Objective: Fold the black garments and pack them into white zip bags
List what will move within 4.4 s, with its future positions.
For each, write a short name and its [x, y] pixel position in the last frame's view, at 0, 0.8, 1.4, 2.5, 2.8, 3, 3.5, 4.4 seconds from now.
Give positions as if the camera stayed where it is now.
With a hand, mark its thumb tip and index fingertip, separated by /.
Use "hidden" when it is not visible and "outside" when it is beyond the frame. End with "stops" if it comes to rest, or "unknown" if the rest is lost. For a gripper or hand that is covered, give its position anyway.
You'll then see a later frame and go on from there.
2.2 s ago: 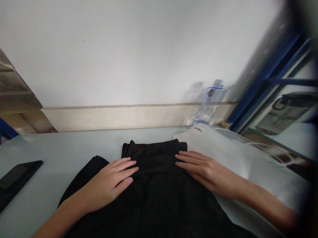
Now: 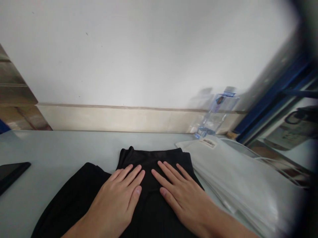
black garment: [149, 197] [143, 172] [142, 180] [147, 171] [145, 164] [142, 167] stops
left hand: [140, 189]/[145, 172] [146, 158]/[147, 150] [99, 206]/[115, 185] [91, 169]/[95, 172] [106, 161]/[103, 169] [101, 170]/[100, 174] unknown
right hand: [162, 192]/[151, 171] [153, 154]/[145, 146] [183, 205]/[166, 181] [199, 162]/[189, 164] [182, 149]/[176, 150] [183, 152]/[176, 151] [183, 154]/[180, 154] [169, 168]/[162, 155]

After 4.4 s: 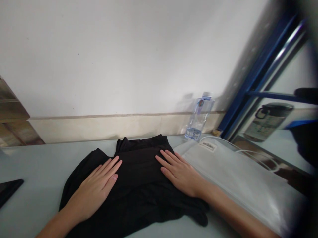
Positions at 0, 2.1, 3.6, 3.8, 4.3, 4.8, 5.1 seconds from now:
black garment: [139, 171] [153, 166] [154, 163] [151, 166] [150, 167] [143, 164] [148, 130]
left hand: [117, 175]/[122, 161] [129, 168]/[123, 169] [130, 155]/[134, 152] [123, 153]/[128, 151] [120, 155]/[126, 154] [119, 153]/[127, 146] [143, 97]/[140, 96]
right hand: [162, 169]/[155, 157] [121, 190]/[123, 184] [124, 202]/[121, 187] [109, 220]/[117, 192] [120, 196]/[121, 189] [150, 150]/[143, 141] [167, 94]/[162, 92]

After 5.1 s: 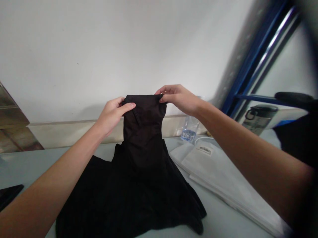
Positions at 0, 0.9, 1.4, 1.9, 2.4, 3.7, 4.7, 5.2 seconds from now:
black garment: [144, 132] [144, 178] [142, 173] [139, 170] [139, 169] [142, 172] [140, 162] [141, 157]
left hand: [138, 103]/[136, 102] [121, 221]/[137, 203] [131, 183]/[130, 195] [129, 177]/[131, 182] [128, 194]/[134, 182] [131, 188]/[139, 184] [139, 171]/[139, 173] [139, 154]/[139, 157]
right hand: [161, 99]/[156, 97] [168, 220]/[152, 197] [159, 190]/[153, 189] [149, 195]/[144, 194] [152, 185]/[143, 181] [153, 177]/[150, 180] [145, 167]/[141, 166] [147, 162]/[141, 162]

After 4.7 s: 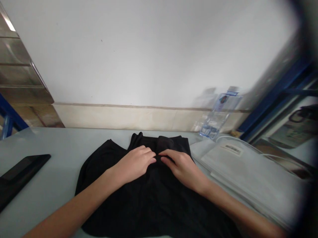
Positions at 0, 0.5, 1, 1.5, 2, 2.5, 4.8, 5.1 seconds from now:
black garment: [157, 152] [157, 148] [156, 143] [150, 142] [140, 158] [149, 163] [187, 158] [188, 170]
white ROCKBROS zip bag: [246, 177] [246, 177] [246, 177] [246, 177] [246, 177] [211, 163] [180, 162] [182, 170]
left hand: [156, 161]/[155, 163] [157, 144]/[156, 147] [157, 134]/[155, 132] [147, 117]/[161, 130] [142, 134]/[146, 152] [154, 144]/[156, 147] [148, 160]/[161, 148] [172, 206]/[175, 199]
right hand: [163, 158]/[158, 157] [163, 153]/[157, 153] [160, 148]/[157, 143] [154, 139]/[151, 135] [242, 185]/[232, 178] [200, 165]/[197, 171] [182, 150]/[175, 154] [179, 150]/[172, 162]

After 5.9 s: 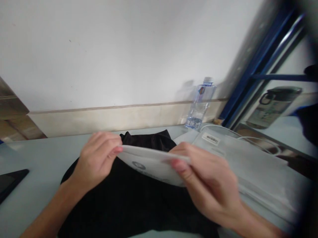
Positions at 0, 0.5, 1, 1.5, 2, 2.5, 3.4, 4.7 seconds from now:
white ROCKBROS zip bag: [152, 165] [151, 110] [148, 120] stops
black garment: [147, 198] [147, 198] [147, 198] [145, 188] [142, 193] [137, 186] [128, 181] [141, 177]
left hand: [119, 147]/[122, 149] [120, 89]/[122, 96] [133, 128]/[129, 124] [127, 145]/[126, 145] [123, 146]/[123, 143] [123, 147]/[123, 143] [119, 149]/[118, 147] [127, 168]/[142, 162]
right hand: [174, 157]/[178, 179] [180, 92]/[181, 110] [162, 117]/[163, 117] [152, 147]/[154, 143] [173, 136]/[166, 134] [192, 181]/[168, 158] [172, 140]/[171, 142] [170, 158]/[156, 155]

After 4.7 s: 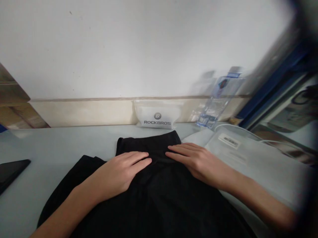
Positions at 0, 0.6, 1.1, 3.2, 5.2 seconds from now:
black garment: [157, 187] [155, 184] [157, 187] [163, 190] [153, 182]
left hand: [134, 166]/[151, 161] [128, 169]/[146, 166] [142, 176]/[152, 162] [98, 192]/[104, 192] unknown
right hand: [182, 159]/[166, 154] [200, 158]/[171, 150] [185, 186]/[164, 168] [234, 175]/[216, 165] [136, 191]/[133, 199]

